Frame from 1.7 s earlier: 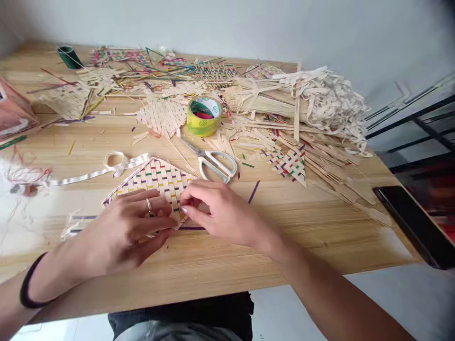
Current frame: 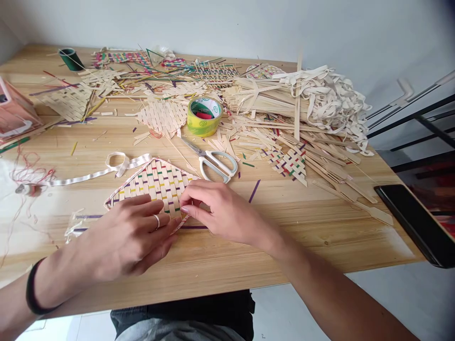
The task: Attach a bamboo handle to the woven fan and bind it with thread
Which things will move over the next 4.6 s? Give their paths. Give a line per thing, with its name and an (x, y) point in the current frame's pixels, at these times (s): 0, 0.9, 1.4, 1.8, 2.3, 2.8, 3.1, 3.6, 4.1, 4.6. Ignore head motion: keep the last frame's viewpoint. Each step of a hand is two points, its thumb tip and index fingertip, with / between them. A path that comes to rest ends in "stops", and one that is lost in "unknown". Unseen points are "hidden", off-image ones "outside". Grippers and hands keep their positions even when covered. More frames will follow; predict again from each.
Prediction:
white-handled scissors: (206, 157) (206, 157) (206, 157) (206, 157) (206, 157) (206, 157) (206, 157) (206, 156) (214, 157) (214, 193)
woven bamboo fan with stitched border: (156, 193) (155, 193) (157, 190) (161, 190) (162, 187) (157, 190) (155, 190) (147, 188) (153, 186) (154, 184)
left hand: (174, 233)/(186, 223) (173, 232)/(181, 225) (176, 230)/(187, 222) (168, 224)/(189, 218) (171, 221)/(175, 229) (176, 209)/(175, 223) (171, 205)/(174, 216) (163, 194)/(165, 205) (163, 192)/(164, 204) (163, 195)/(161, 207)
right hand: (182, 204)/(186, 214) (183, 206)/(188, 219) (186, 200)/(189, 210) (192, 191)/(194, 202) (191, 191)/(194, 203) (171, 207)/(171, 218) (204, 169)/(197, 174) (217, 165)/(214, 158) (231, 170)/(224, 151) (225, 201)/(217, 186)

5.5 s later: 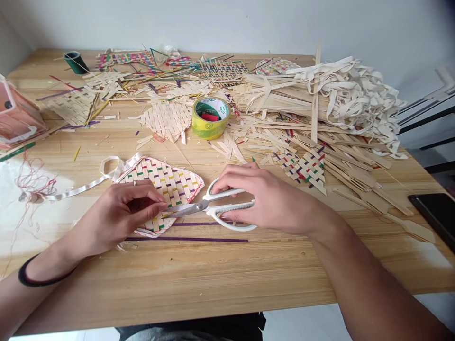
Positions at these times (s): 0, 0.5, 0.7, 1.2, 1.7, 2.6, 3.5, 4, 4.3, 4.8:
white-handled scissors: (209, 205) (214, 205) (222, 195) (221, 167) (220, 166) (201, 185) (184, 196) (184, 194) (186, 194) (190, 190)
left hand: (165, 203)/(164, 216) (166, 202)/(163, 213) (165, 202)/(162, 215) (161, 199)/(160, 213) (150, 193)/(155, 204) (150, 203)/(155, 206) (154, 202)/(160, 209) (155, 201)/(160, 207) (149, 200)/(154, 206) (147, 199)/(152, 203)
right hand: (219, 212)/(212, 200) (224, 211)/(215, 198) (233, 201)/(226, 189) (230, 175)/(229, 169) (229, 173)/(226, 167) (211, 192)/(209, 186) (200, 205)/(200, 198) (200, 205)/(200, 197) (203, 201)/(202, 195) (206, 198)/(204, 192)

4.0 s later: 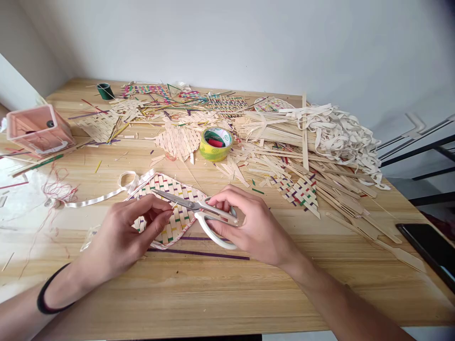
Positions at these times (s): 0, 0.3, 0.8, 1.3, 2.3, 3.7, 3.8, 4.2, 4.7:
left hand: (170, 213)/(173, 218) (165, 211)/(168, 217) (163, 210)/(166, 214) (170, 215)/(174, 221) (165, 212)/(169, 216) (160, 207)/(163, 213) (158, 207)/(163, 213) (158, 210)/(164, 213) (162, 210)/(165, 215)

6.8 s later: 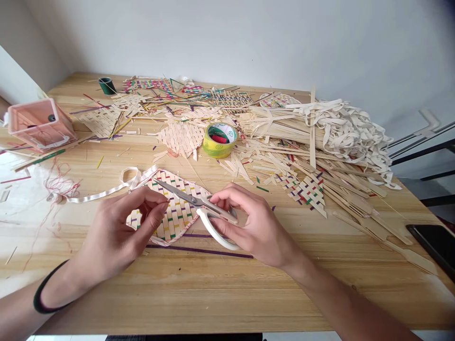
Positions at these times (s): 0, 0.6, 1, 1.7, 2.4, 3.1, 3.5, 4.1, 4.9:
white-handled scissors: (199, 205) (199, 204) (199, 204) (199, 205) (199, 204) (199, 204) (199, 206) (216, 187) (228, 179)
left hand: (164, 208)/(167, 213) (163, 206)/(165, 213) (164, 209)/(166, 215) (163, 206)/(165, 213) (162, 205)/(164, 210) (165, 211)/(176, 219) (164, 212)/(175, 221) (157, 210)/(165, 220) (158, 221)/(152, 237)
right hand: (209, 217)/(209, 208) (211, 217)/(211, 209) (210, 216)/(211, 209) (210, 217)/(212, 209) (209, 215)/(211, 209) (211, 215)/(212, 209) (208, 217)/(209, 210) (227, 196)/(230, 192) (233, 187)/(235, 183)

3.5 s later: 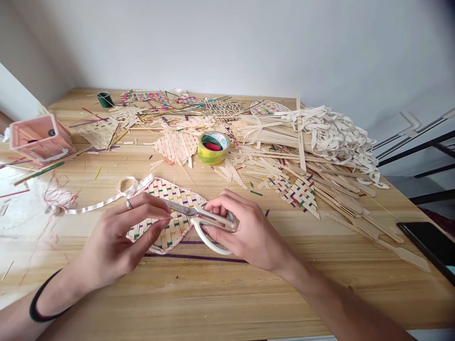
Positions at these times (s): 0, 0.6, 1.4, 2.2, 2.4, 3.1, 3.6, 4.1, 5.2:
white-handled scissors: (194, 213) (211, 194) (223, 185) stops
left hand: (161, 221)/(171, 229) (153, 219)/(161, 229) (153, 229)/(148, 246) (169, 242)/(155, 261) unknown
right hand: (204, 224)/(205, 217) (222, 203)/(224, 198) (229, 193)/(230, 189) (199, 221)/(197, 213) (199, 220)/(197, 219) (258, 220)/(267, 228) (270, 213)/(274, 217) (265, 209)/(271, 211) (268, 208)/(278, 209)

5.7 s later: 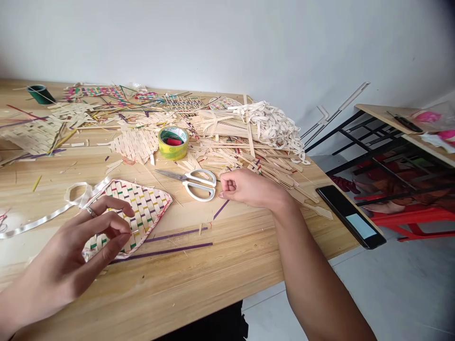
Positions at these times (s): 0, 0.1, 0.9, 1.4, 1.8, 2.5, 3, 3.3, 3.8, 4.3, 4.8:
left hand: (122, 238)/(125, 241) (122, 239)/(124, 242) (125, 228)/(127, 238) (103, 204)/(108, 213) (122, 213)/(127, 228) (133, 223)/(134, 236) (83, 197)/(102, 192) (81, 189)/(87, 194) (78, 179)/(90, 178) (33, 163)/(49, 164) outside
right hand: (223, 196)/(232, 195) (223, 197)/(232, 195) (223, 189)/(233, 190) (165, 204)/(168, 203) (112, 229)/(128, 218) (117, 232)/(135, 231) (118, 229)/(137, 229) (126, 233)/(135, 238) (137, 229)/(139, 240) (137, 224)/(135, 234) (136, 231)/(133, 242)

